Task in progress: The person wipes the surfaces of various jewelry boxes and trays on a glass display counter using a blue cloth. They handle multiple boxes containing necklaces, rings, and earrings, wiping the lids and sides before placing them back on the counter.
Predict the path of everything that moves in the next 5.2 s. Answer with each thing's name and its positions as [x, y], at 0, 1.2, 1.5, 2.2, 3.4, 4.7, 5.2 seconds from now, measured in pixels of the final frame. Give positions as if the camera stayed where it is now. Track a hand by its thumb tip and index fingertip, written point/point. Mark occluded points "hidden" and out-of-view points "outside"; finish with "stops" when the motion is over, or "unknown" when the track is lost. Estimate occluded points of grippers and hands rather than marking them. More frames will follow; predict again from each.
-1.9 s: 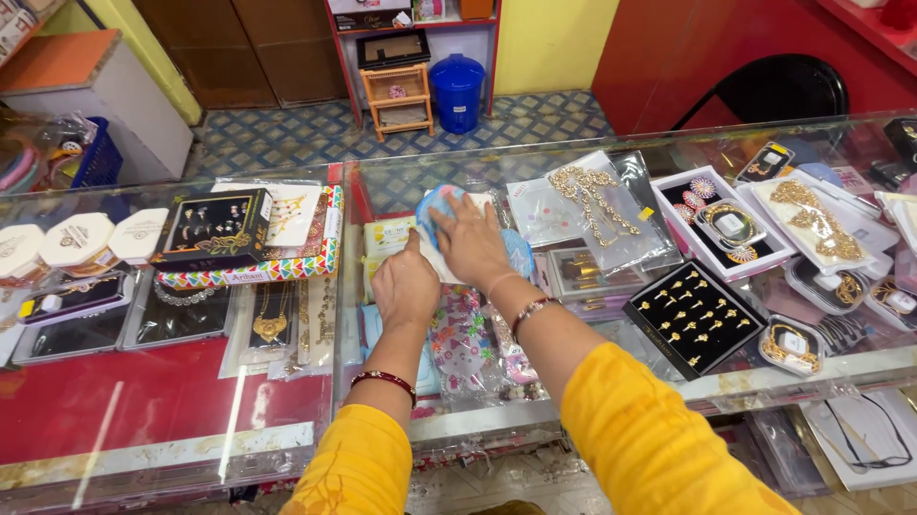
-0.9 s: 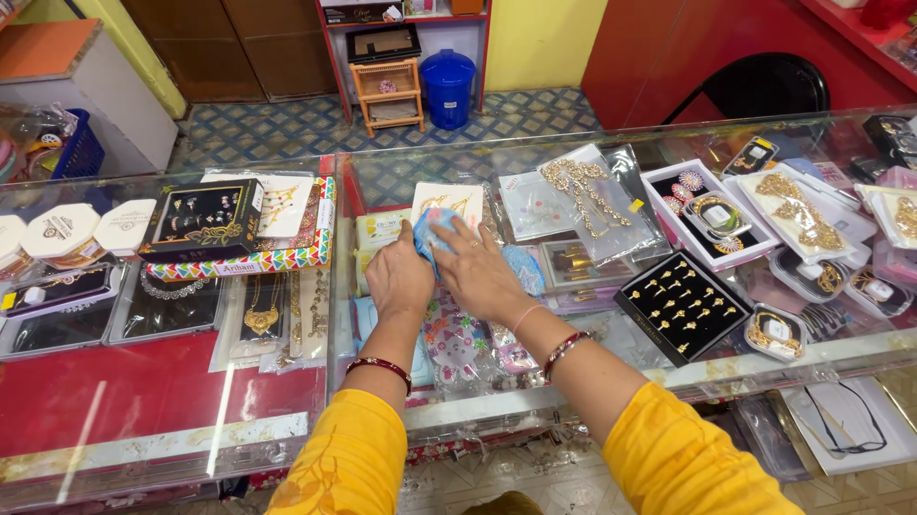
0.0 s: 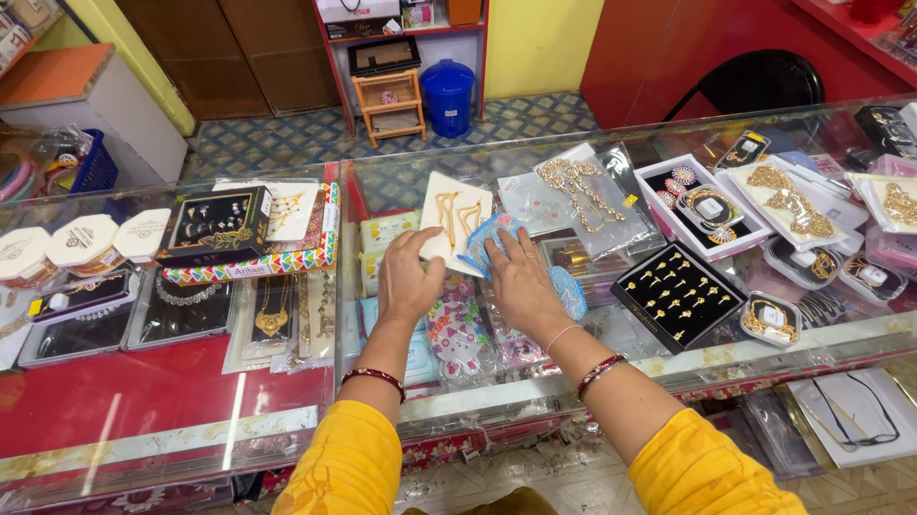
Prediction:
blue cloth: [513, 255] [462, 245] [494, 227] [491, 230] [540, 240] stops
white earring card: [456, 222] [457, 237] [447, 239] [448, 238] [382, 197] [295, 213] [304, 221]
black ring box with gold trim: [215, 225] [215, 225] [215, 225] [215, 225] [215, 225] [247, 217] [228, 234]
left hand: [431, 258]/[436, 231] [410, 246]/[399, 228] [413, 242]/[396, 223] [419, 241]/[401, 220] [335, 206]/[322, 187] [272, 244]/[180, 189] [349, 223]/[286, 172]
right hand: [496, 270]/[491, 241] [439, 256]/[436, 224] [470, 231]/[477, 204] [465, 234]/[464, 208] [468, 228]/[460, 160] [312, 207]/[307, 168] [384, 218]/[377, 191]

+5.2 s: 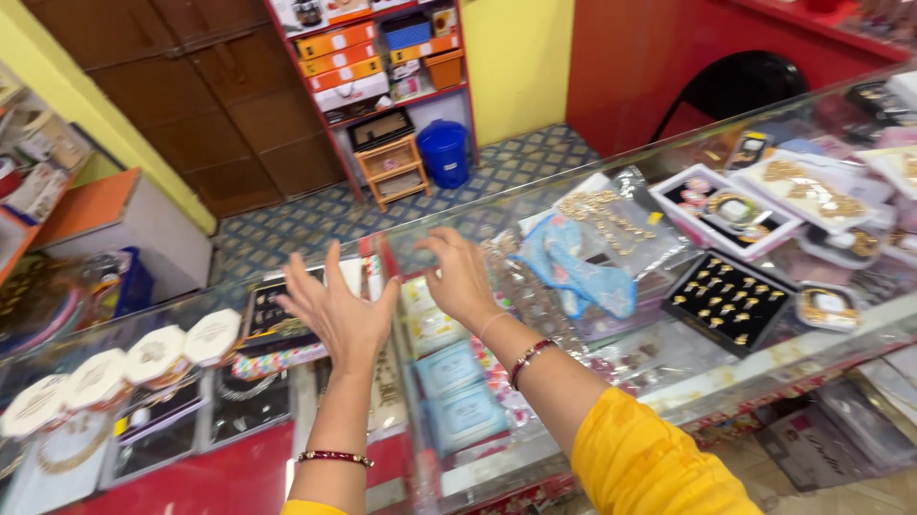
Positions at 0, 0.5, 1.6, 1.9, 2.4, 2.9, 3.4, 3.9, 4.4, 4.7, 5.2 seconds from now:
blue cloth: [576, 269] [566, 259] [713, 239] [794, 221] [784, 227] [810, 261] [778, 197] [721, 214] [598, 230] [519, 248] [500, 267]
pink and white jewelry box: [724, 212] [724, 212] [724, 212] [724, 212] [724, 212] [731, 201] [742, 161] [649, 187] [517, 259] [490, 279] [499, 278]
small clear bangle case: [734, 210] [734, 210] [734, 210] [734, 210] [732, 193] [643, 202] [692, 207] [697, 213] [701, 219] stops
left hand: [398, 281]/[336, 245] [575, 260]/[564, 235] [690, 257]/[683, 258] [743, 219]/[724, 184] [751, 213]/[722, 165] [666, 216]/[623, 182] [715, 228]/[687, 183] [564, 180]/[584, 184] [464, 266]/[431, 258] [459, 285]/[431, 275] [450, 294]/[424, 273]
right hand: [429, 271]/[418, 247] [583, 292]/[570, 267] [753, 217]/[734, 212] [828, 213]/[830, 211] [787, 228]/[794, 210] [722, 242]/[742, 235] [765, 194]/[775, 192] [713, 230]/[725, 215] [581, 225]/[598, 219] [532, 253]/[528, 221] [485, 299]/[465, 273]

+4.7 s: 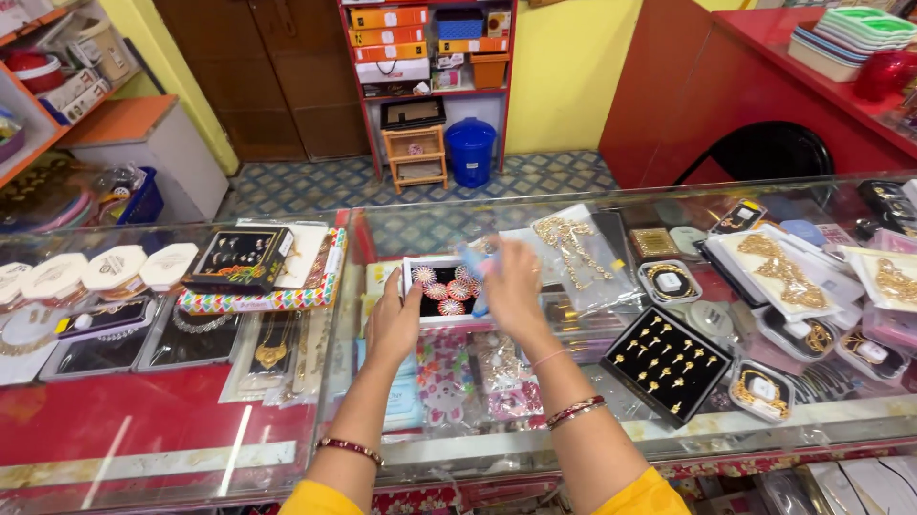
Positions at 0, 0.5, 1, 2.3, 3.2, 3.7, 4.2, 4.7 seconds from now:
blue cloth: [476, 267] [455, 283] [409, 277] [488, 298] [431, 299] [394, 264] [432, 250] [460, 214]
pink and white jewelry box: [451, 292] [454, 293] [451, 291] [439, 288] [435, 272] [457, 286] stops
left hand: [415, 291]/[393, 275] [399, 298]/[381, 272] [395, 295]/[379, 269] [389, 302]/[371, 275] [384, 292]/[368, 273] [414, 300]/[396, 278] [401, 293]/[391, 273] [403, 289]/[389, 274]
right hand: [487, 276]/[490, 243] [433, 310]/[420, 281] [410, 296]/[411, 270] [484, 320]/[474, 300] [449, 326]/[425, 312] [396, 297]/[371, 271] [459, 271]/[436, 242] [475, 244]/[469, 201]

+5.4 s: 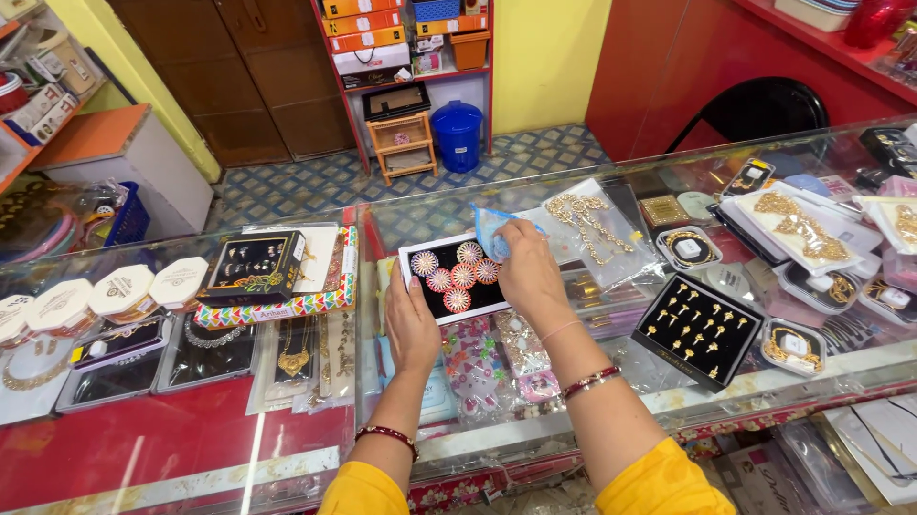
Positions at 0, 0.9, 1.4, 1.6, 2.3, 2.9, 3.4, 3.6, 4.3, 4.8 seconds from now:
blue cloth: [494, 230] [478, 283] [439, 283] [439, 282] [472, 281] [427, 252] [477, 230] [436, 243] [442, 246] [445, 238]
pink and white jewelry box: [461, 278] [455, 266] [440, 263] [439, 265] [453, 268] [498, 268] [482, 264] [495, 258] stops
left hand: [413, 280]/[397, 259] [405, 282]/[381, 259] [423, 288]/[372, 260] [416, 293]/[394, 254] [440, 312]/[407, 263] [454, 273]/[450, 256] [462, 288]/[450, 264] [436, 271]/[426, 273] [440, 283]/[430, 270] [437, 269]/[428, 267]
right hand: [515, 261]/[499, 237] [499, 301]/[477, 282] [459, 311]/[435, 284] [468, 300]/[442, 280] [483, 303]/[475, 284] [426, 280]/[438, 246] [469, 241]/[479, 222] [421, 271]/[430, 240] [441, 262]/[451, 251] [435, 269]/[444, 255]

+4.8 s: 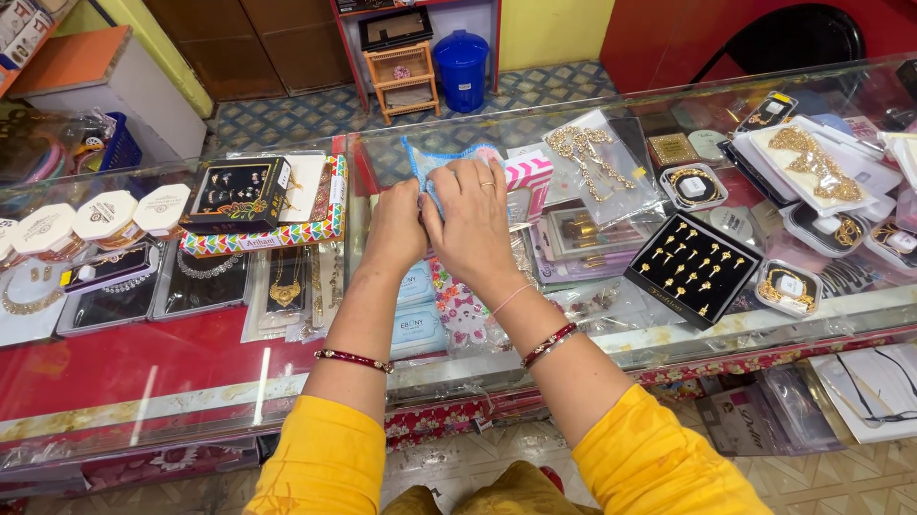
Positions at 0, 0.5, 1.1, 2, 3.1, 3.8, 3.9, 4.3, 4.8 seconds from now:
blue cloth: [437, 164] [515, 154] [424, 176] [455, 141] [482, 154] [442, 180] [434, 189] [481, 181] [475, 185]
pink and white jewelry box: [491, 190] [471, 195] [478, 164] [456, 178] [468, 183] [514, 186] [506, 185] [459, 211] [466, 205]
left hand: [431, 202]/[421, 200] [460, 218]/[434, 197] [462, 198]/[456, 164] [459, 210]/[456, 188] [467, 219]/[468, 180] [450, 218]/[440, 207] [451, 229]/[445, 208] [446, 247]/[436, 217] [452, 246]/[439, 217]
right hand: [426, 198]/[436, 183] [522, 145]/[531, 137] [405, 187]/[420, 151] [462, 136]/[466, 112] [481, 143]/[492, 134] [426, 186]/[437, 163] [418, 194]/[427, 173] [474, 171]/[483, 156] [470, 175]/[485, 162]

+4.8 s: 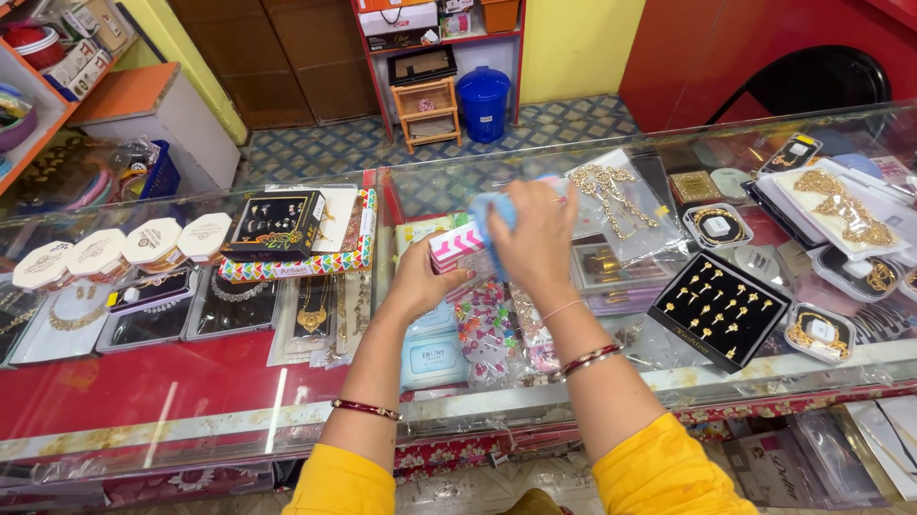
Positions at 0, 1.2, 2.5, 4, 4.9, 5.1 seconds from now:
blue cloth: [494, 219] [472, 170] [484, 169] [393, 231] [475, 225] [429, 226]
pink and white jewelry box: [484, 236] [449, 231] [451, 206] [457, 247] [457, 249] [470, 251]
left hand: [470, 276]/[458, 247] [478, 234]/[464, 206] [469, 228]/[456, 172] [372, 248]/[388, 234] [415, 252]/[404, 242] [409, 254]/[401, 242]
right hand: [490, 209]/[504, 197] [466, 168]/[479, 151] [488, 161]/[495, 152] [392, 254]/[385, 231] [458, 234]/[469, 207] [423, 245]/[425, 218]

